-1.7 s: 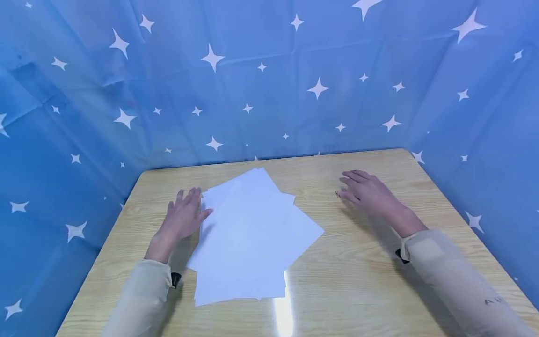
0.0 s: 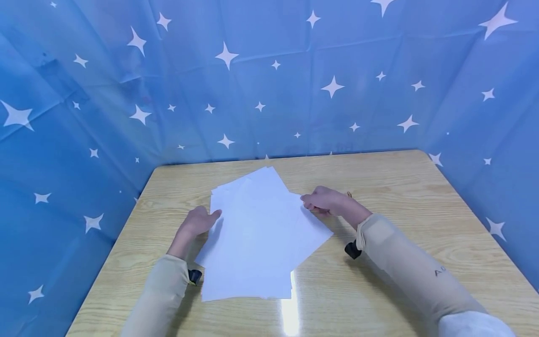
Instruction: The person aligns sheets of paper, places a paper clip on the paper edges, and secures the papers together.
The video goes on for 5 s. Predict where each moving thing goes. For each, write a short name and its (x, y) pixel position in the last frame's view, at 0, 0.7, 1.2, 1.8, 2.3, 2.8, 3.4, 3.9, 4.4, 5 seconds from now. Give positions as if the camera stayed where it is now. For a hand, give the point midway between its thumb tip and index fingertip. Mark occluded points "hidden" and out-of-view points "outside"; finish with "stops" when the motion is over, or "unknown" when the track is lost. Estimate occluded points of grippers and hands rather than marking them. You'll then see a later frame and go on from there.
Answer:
stack of white paper sheets: (257, 235) (253, 244) (252, 245) (252, 245) (258, 247) (258, 245) (257, 236) (258, 231) (259, 227) (262, 203)
left hand: (220, 218) (223, 218) (220, 218) (218, 214) (226, 213) (225, 217) (228, 218) (234, 212) (234, 212) (240, 197)
right hand: (314, 204) (304, 212) (301, 210) (297, 211) (297, 215) (295, 213) (295, 206) (298, 206) (300, 203) (305, 191)

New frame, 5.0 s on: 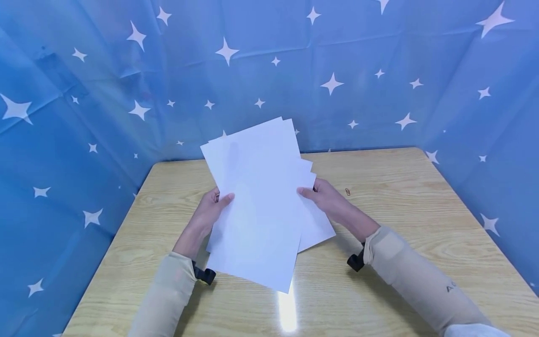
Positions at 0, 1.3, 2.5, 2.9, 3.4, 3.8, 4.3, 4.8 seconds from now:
stack of white paper sheets: (261, 199) (269, 148) (269, 152) (271, 149) (271, 152) (270, 159) (266, 151) (271, 168)
left hand: (240, 193) (241, 165) (243, 170) (243, 165) (244, 167) (243, 170) (238, 165) (242, 167)
right hand: (304, 187) (318, 154) (319, 156) (319, 153) (317, 155) (314, 160) (312, 155) (310, 161)

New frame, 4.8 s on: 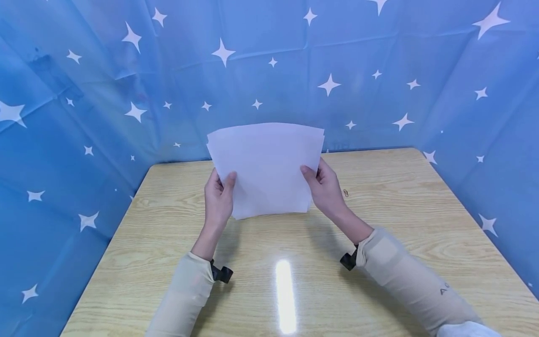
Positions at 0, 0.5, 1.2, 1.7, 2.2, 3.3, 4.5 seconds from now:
stack of white paper sheets: (269, 169) (272, 165) (275, 172) (278, 172) (278, 171) (282, 174) (284, 174)
left hand: (240, 169) (243, 166) (249, 169) (251, 168) (252, 170) stops
right hand: (308, 162) (311, 159) (313, 165) (316, 162) (316, 164) (321, 164) (326, 165)

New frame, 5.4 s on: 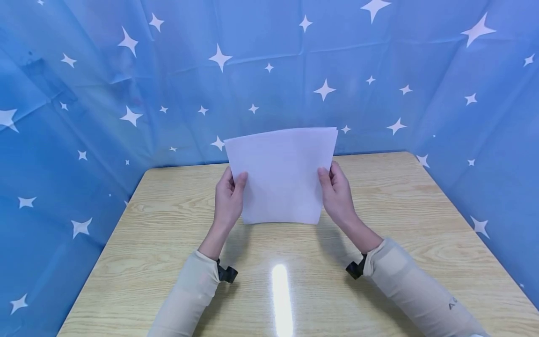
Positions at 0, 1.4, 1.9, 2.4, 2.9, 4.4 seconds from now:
stack of white paper sheets: (281, 176) (281, 208) (283, 214) (287, 222) (289, 228) (287, 232)
left hand: (251, 170) (251, 180) (255, 187) (260, 194) (263, 201) (263, 206)
right hand: (326, 167) (326, 187) (322, 191) (323, 197) (324, 203) (330, 203)

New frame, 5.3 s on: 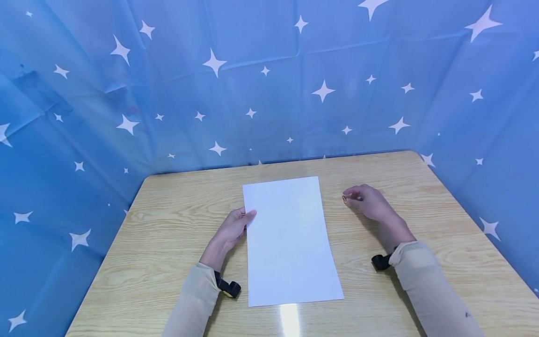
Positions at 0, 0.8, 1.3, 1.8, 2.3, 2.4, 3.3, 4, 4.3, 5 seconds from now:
small paper clip: (344, 198) (344, 198) (345, 201) (346, 201) (347, 202) (346, 202) (346, 201) (341, 191) (335, 185) (294, 171)
right hand: (352, 197) (351, 198) (352, 198) (354, 197) (354, 196) (354, 196) (354, 197) (351, 186) (346, 179) (303, 165)

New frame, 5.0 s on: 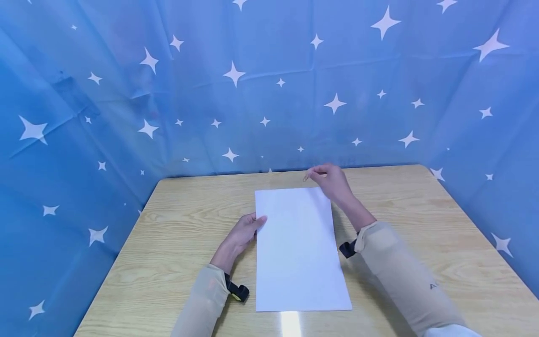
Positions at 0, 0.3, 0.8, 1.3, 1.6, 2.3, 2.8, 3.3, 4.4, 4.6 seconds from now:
small paper clip: (307, 178) (289, 181) (272, 185) (264, 187) (262, 188) stops
right hand: (315, 172) (298, 176) (279, 180) (271, 182) (269, 184) (268, 185) stops

